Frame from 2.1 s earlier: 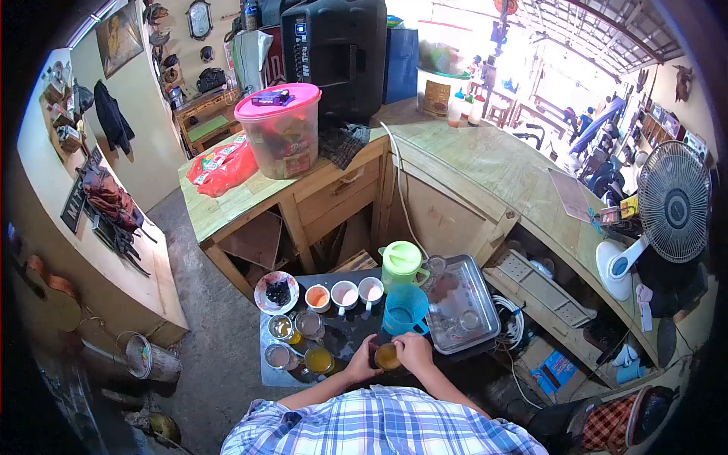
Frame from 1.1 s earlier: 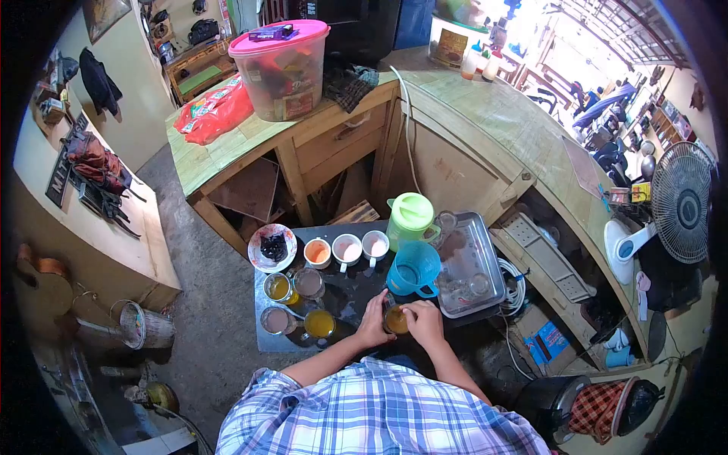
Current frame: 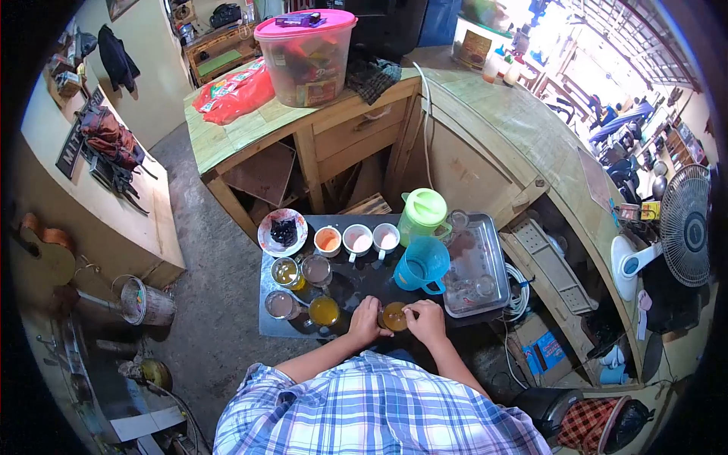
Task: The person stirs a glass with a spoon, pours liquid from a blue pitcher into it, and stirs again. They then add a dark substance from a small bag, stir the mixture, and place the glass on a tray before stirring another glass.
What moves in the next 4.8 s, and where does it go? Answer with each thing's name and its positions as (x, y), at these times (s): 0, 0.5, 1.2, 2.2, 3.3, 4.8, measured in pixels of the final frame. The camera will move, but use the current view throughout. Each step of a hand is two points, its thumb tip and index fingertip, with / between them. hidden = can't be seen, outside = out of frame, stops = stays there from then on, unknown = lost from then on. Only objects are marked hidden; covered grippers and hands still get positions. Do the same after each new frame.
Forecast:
metal spoon: (400, 312) (397, 309) (393, 305) (398, 298) (402, 294) (389, 297)
right hand: (407, 310)/(406, 309) (403, 306)/(402, 304) (399, 301)/(398, 300) (400, 296)/(401, 293) (414, 295)/(412, 293) (394, 298)/(394, 298)

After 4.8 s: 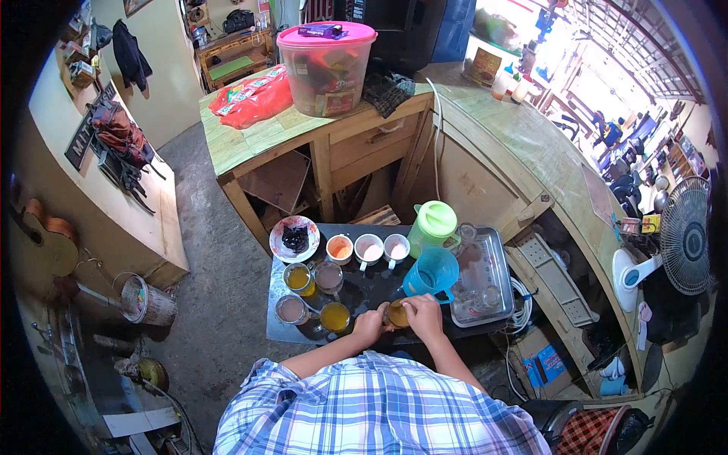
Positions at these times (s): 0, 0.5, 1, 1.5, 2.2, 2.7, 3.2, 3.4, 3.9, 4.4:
left hand: (392, 329)/(387, 303) (393, 330)/(387, 302) (392, 328)/(386, 303) (392, 329)/(387, 303) (392, 328)/(387, 302) (391, 328)/(386, 303) (392, 329)/(386, 302) (395, 333)/(382, 296) (404, 325)/(405, 309) (403, 316)/(404, 310)
right hand: (405, 306)/(405, 306) (407, 302)/(407, 302) (408, 303)/(408, 302) (406, 306)/(406, 307) (408, 303)/(407, 302) (410, 302)/(409, 300) (412, 304)/(410, 304) (412, 305)/(410, 305) (409, 315)/(408, 301) (439, 292)/(474, 280)

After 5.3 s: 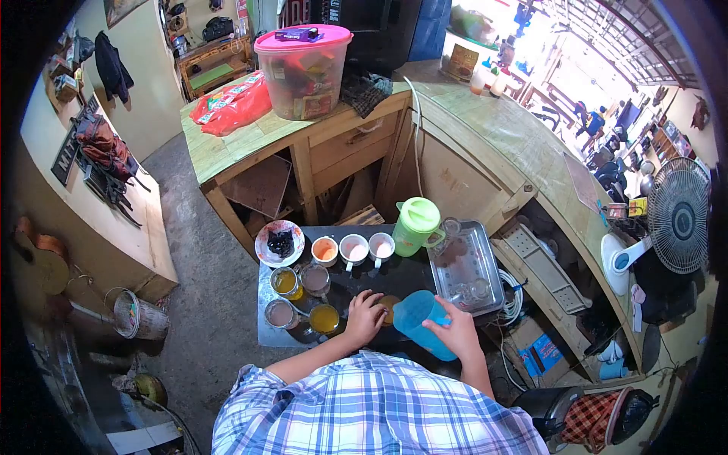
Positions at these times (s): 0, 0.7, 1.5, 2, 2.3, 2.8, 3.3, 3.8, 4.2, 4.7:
blue plastic pitcher: (425, 323) (418, 335) (416, 333) (416, 332) (424, 334) (428, 292) (420, 272) stops
right hand: (424, 325)/(440, 296) (413, 325)/(427, 297) (410, 322)/(426, 296) (410, 322)/(426, 296) (424, 325)/(436, 298) (443, 295)/(454, 289) (432, 287)/(453, 277) (398, 308)/(397, 306) stops

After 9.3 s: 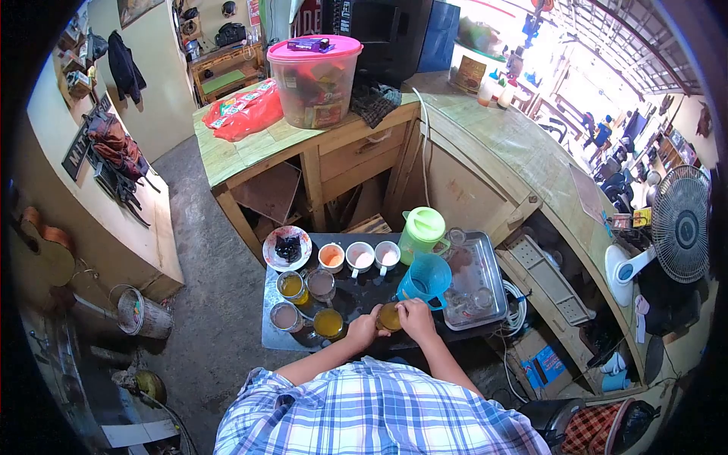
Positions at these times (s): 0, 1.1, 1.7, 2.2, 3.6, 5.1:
left hand: (390, 335)/(379, 305) (389, 335)/(379, 305) (390, 336)/(379, 305) (389, 335)/(379, 305) (390, 334)/(379, 305) (294, 250)/(278, 236)

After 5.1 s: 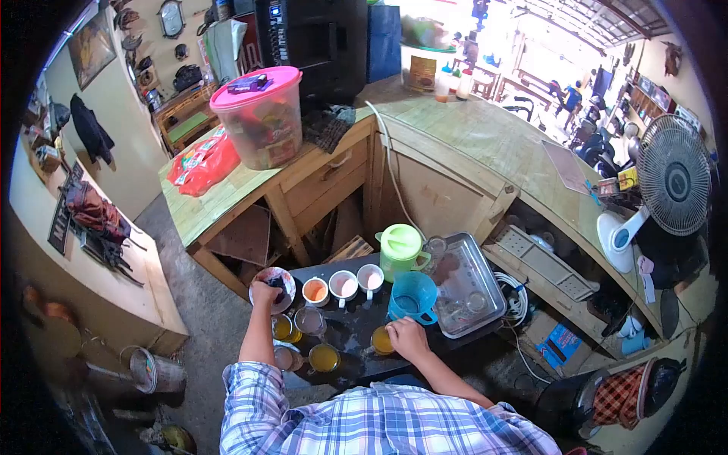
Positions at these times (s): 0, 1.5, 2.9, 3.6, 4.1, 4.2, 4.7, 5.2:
metal spoon: (387, 330) (388, 339) (465, 306) (451, 310) (456, 308) stops
small plastic bag of dark substance: (276, 288) (299, 278) (405, 336) (422, 322) (435, 315) stops
left hand: (279, 290)/(262, 279) (281, 275)/(286, 269) (408, 333)/(403, 313) (426, 327)/(417, 304) (429, 322)/(434, 301) (428, 323)/(434, 301) (417, 318)/(422, 301) (417, 323)/(425, 303)
right hand: (389, 328)/(391, 331) (395, 336)/(394, 335) (483, 325)/(473, 311) (464, 332)/(460, 345) stops

